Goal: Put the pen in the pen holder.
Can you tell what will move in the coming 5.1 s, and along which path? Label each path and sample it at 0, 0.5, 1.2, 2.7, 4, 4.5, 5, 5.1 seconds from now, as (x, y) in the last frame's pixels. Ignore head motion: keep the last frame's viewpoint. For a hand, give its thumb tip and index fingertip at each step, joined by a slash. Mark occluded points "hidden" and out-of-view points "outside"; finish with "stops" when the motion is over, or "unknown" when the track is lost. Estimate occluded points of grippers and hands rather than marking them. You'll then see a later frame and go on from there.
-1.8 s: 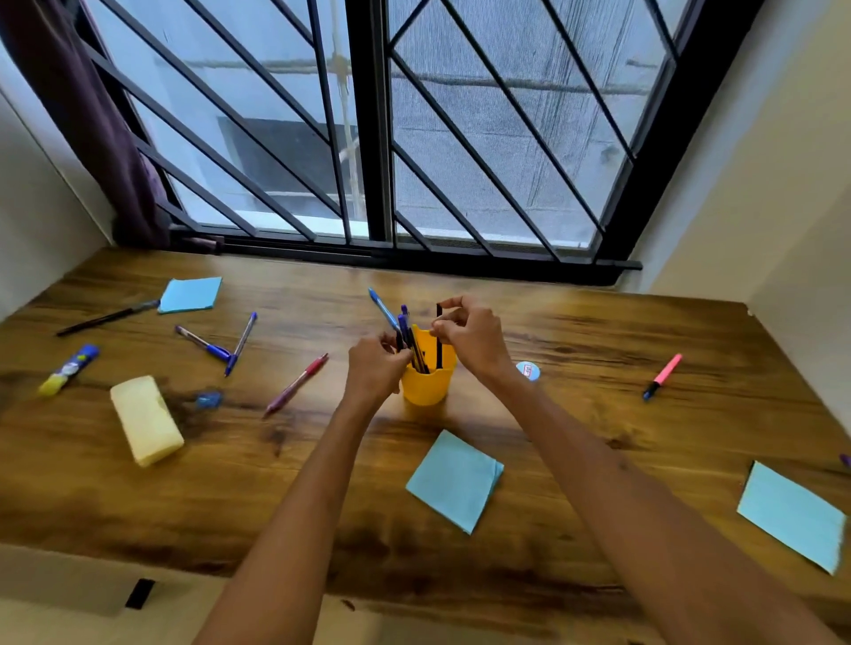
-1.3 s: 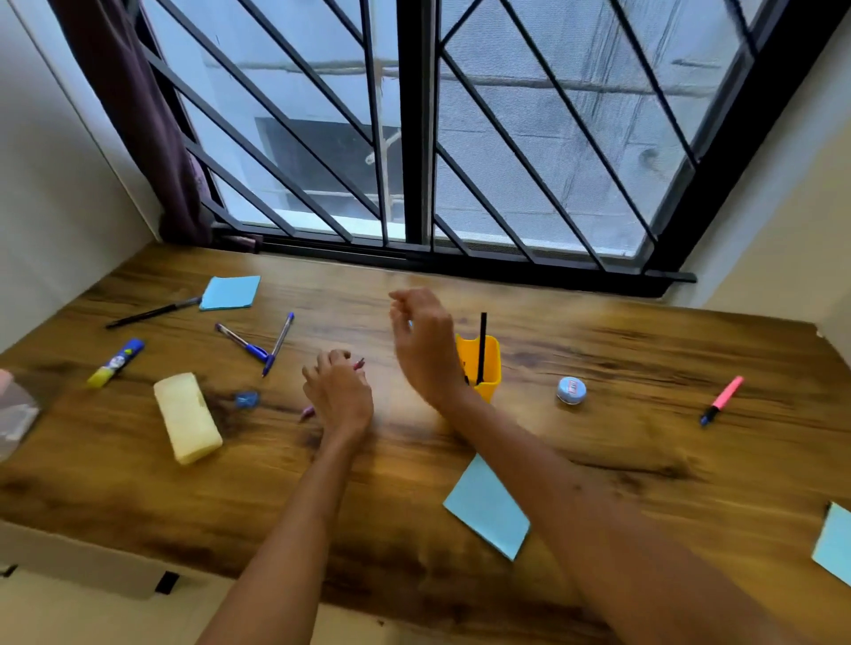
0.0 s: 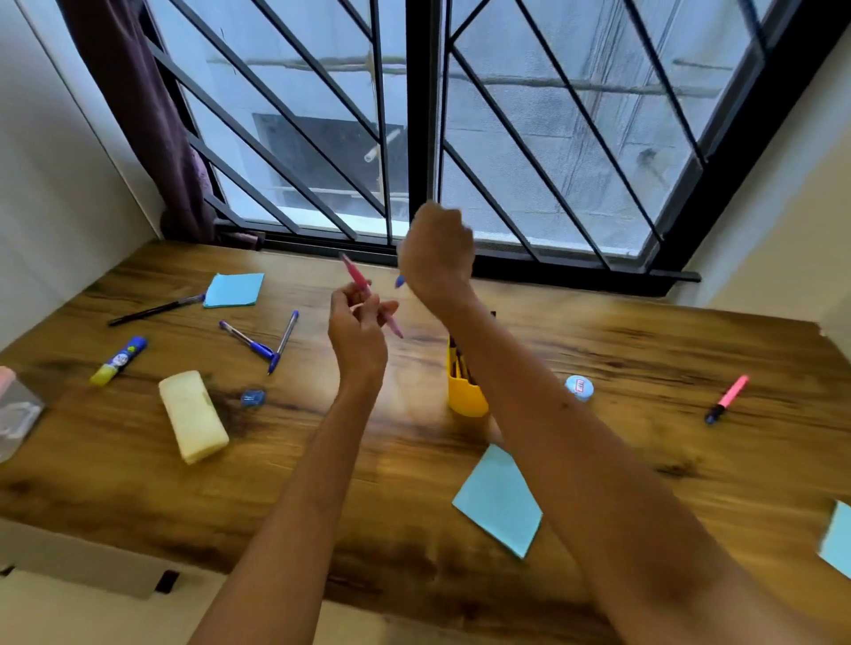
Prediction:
light blue pen: (402, 281) (496, 339) (482, 345) (482, 345) hidden hidden hidden hidden
red pen: (371, 295) (451, 328) (455, 344) (455, 344) hidden hidden hidden hidden
ballpoint pen with blue cap: (249, 342) (249, 342) (249, 342) (181, 298) (442, 288) (444, 292) (448, 282) (456, 287)
slim blue ballpoint pen: (283, 342) (283, 342) (283, 342) (304, 304) (488, 335) (485, 358) hidden hidden
black pen with dark blue cap: (157, 310) (157, 310) (157, 310) (150, 308) (455, 292) (463, 302) (491, 341) (491, 347)
left hand: (369, 294)/(368, 282) (455, 338)/(452, 328) (259, 334)/(256, 334) (169, 312)/(167, 306) (458, 305)/(466, 305) (471, 305)/(475, 302) (462, 280)/(477, 285) (473, 287)/(487, 292)
right hand: (423, 227)/(423, 222) (500, 272)/(498, 268) (309, 322)/(309, 329) (305, 309)/(313, 317) (493, 330)/(490, 329) (482, 272)/(488, 270) (489, 319)/(500, 316) (490, 326)/(502, 326)

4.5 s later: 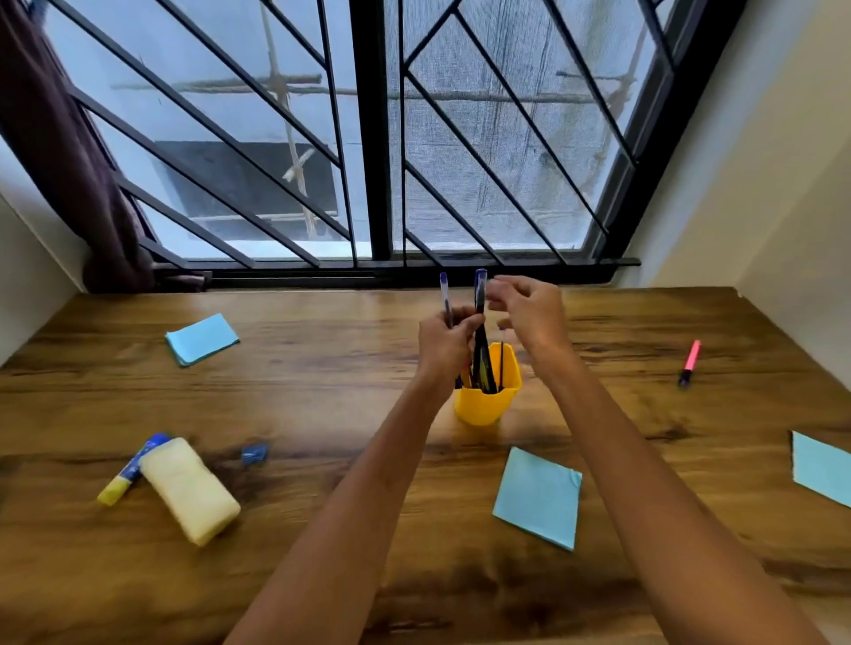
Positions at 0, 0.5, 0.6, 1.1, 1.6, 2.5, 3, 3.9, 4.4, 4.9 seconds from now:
yellow pen holder: (485, 391) (485, 391) (485, 391) (485, 391) (485, 391) (485, 391) (485, 391) (485, 391) (484, 398) (541, 388)
ballpoint pen with blue cap: (448, 309) (452, 298) (460, 302) (473, 346) hidden hidden hidden hidden hidden hidden
black pen with dark blue cap: (480, 317) (507, 348) (507, 354) (514, 351) hidden hidden hidden hidden hidden hidden
bright pink pen: (690, 362) (690, 362) (690, 362) (690, 362) (690, 362) (721, 361) (670, 310) (461, 358) (461, 359) (526, 340)
ballpoint pen with blue cap: hidden hidden hidden outside outside outside (759, 361) (509, 354) (513, 355) hidden
left hand: (478, 317)/(483, 314) (467, 295)/(482, 298) (477, 299)/(492, 302) (483, 345)/(466, 317) (629, 314)/(607, 279) (707, 359)/(700, 356) (657, 325)/(660, 321) (470, 346)/(467, 347) (460, 369)/(454, 381) (515, 354)/(519, 374)
right hand: (488, 285)/(489, 281) (493, 328)/(505, 324) (494, 334)/(506, 333) (489, 340)/(511, 339) (625, 315)/(642, 317) outside (738, 332)/(734, 322) (510, 327)/(503, 326) (514, 344)/(529, 346) (580, 353)/(583, 367)

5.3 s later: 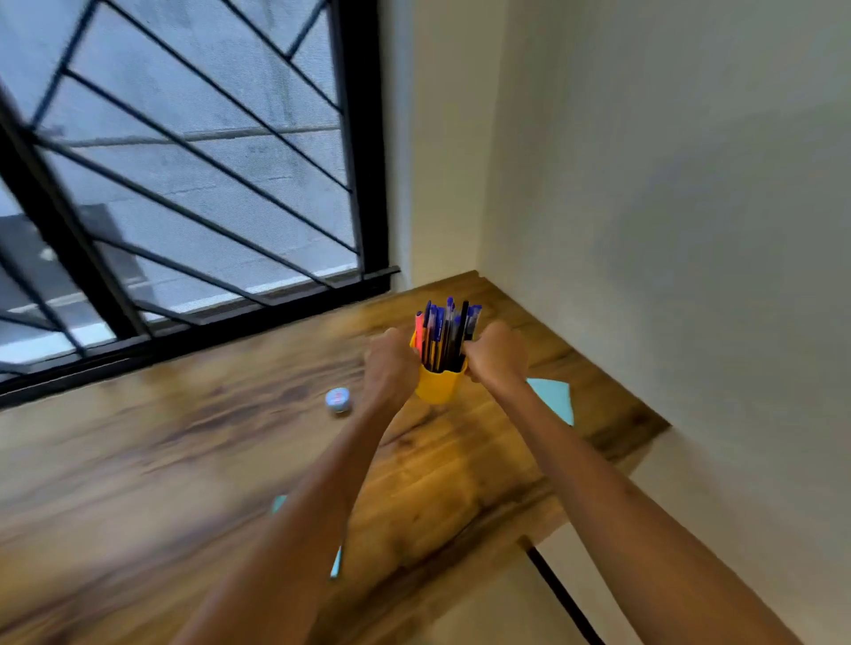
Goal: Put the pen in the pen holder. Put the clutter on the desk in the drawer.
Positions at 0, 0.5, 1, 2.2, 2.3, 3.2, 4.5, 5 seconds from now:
yellow pen holder: (437, 376) (607, 382) (607, 390) hidden hidden hidden hidden hidden
bright pink pen: (419, 334) (608, 341) (616, 349) hidden hidden hidden hidden hidden
left hand: (407, 351)/(409, 369) (586, 346)/(588, 360) (597, 349)/(592, 350) (130, 437)/(107, 429) (6, 497)/outside outside outside outside
right hand: (466, 342)/(468, 356) (650, 360)/(658, 365) (651, 368)/(647, 368) (210, 399)/(247, 363) (107, 452)/(154, 409) outside outside outside

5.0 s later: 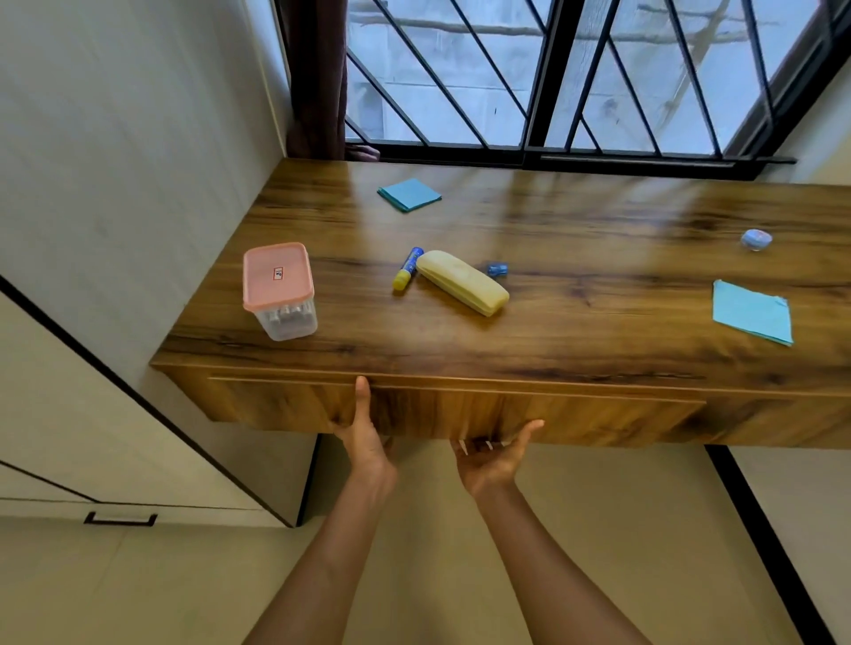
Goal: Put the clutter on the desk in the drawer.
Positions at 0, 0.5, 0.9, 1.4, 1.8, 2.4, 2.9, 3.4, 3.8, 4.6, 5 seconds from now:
wooden desk drawer: (449, 412) (463, 451) (455, 462) (460, 517) (462, 553) (467, 544) (478, 523) stops
clear container with pink lid: (281, 289) (281, 289) (281, 289) (281, 289) (281, 289) (281, 289) (281, 289) (282, 287) (285, 293) (234, 597) (233, 595)
left hand: (366, 379)/(340, 395) (369, 439)/(283, 417) (397, 496)/(401, 460) (384, 617)/(397, 598) outside outside (260, 446)/(250, 411) (240, 270)/(239, 275) (250, 301)/(260, 289) (175, 643)/(192, 588) (202, 603)/(199, 562)
right hand: (537, 414)/(495, 417) (540, 483)/(574, 503) (476, 508)/(473, 459) (491, 619)/(478, 590) outside outside (345, 451)/(365, 428) (308, 259)/(322, 274) (314, 299)/(314, 295) (260, 628)/(258, 533) (261, 624)/(269, 523)

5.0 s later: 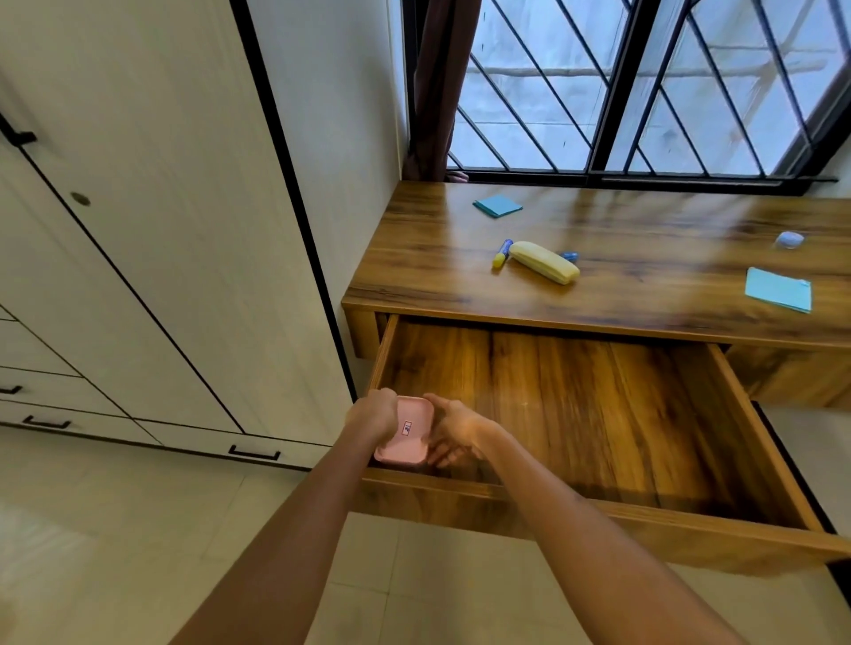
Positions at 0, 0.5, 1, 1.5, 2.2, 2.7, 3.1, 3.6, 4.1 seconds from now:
blue and yellow glue stick: (501, 254) (501, 254) (501, 254) (506, 248) (430, 354) hidden hidden hidden hidden
pale yellow case: (544, 262) (544, 262) (542, 258) (533, 265) (488, 359) (461, 455) (445, 456) stops
left hand: (395, 424)/(390, 405) (427, 364)/(426, 360) (507, 258)/(497, 254) (502, 248)/(501, 246) (431, 348)/(429, 347) (413, 371)/(418, 365) (410, 383)/(407, 381) (541, 274)/(531, 275) (576, 248)/(579, 246)
right hand: (429, 440)/(425, 393) (453, 370)/(457, 352) (545, 258)/(561, 243) (543, 263)/(547, 253) (481, 348)/(492, 340) (450, 432)/(480, 397) (435, 439)/(465, 399) (603, 307)/(601, 318) (720, 235)/(748, 219)

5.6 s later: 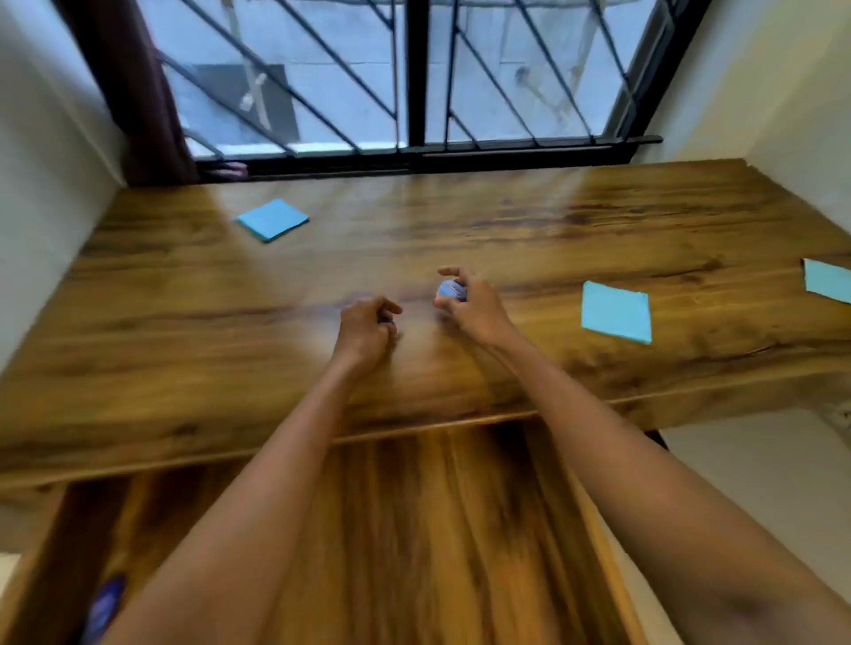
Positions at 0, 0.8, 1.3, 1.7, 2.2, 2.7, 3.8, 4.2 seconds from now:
small round blue tin: (451, 291) (214, 598) (161, 604) (142, 629) hidden hidden hidden hidden
blue sticky note pad: (273, 219) (273, 219) (273, 219) (273, 219) (273, 219) (273, 219) (329, 252) (464, 251)
left hand: (383, 330)/(397, 316) (155, 558)/(170, 548) (130, 624)/(145, 570) (171, 474)/(175, 476) (261, 319)/(261, 316) (267, 236)/(244, 221) (318, 251)/(316, 254) (449, 263)/(448, 258)
right hand: (436, 304)/(438, 278) (217, 596)/(224, 553) (173, 589)/(178, 576) (216, 505)/(217, 500) (337, 338)/(339, 342) (292, 272)/(295, 233) (327, 267)/(356, 242) (574, 270)/(591, 275)

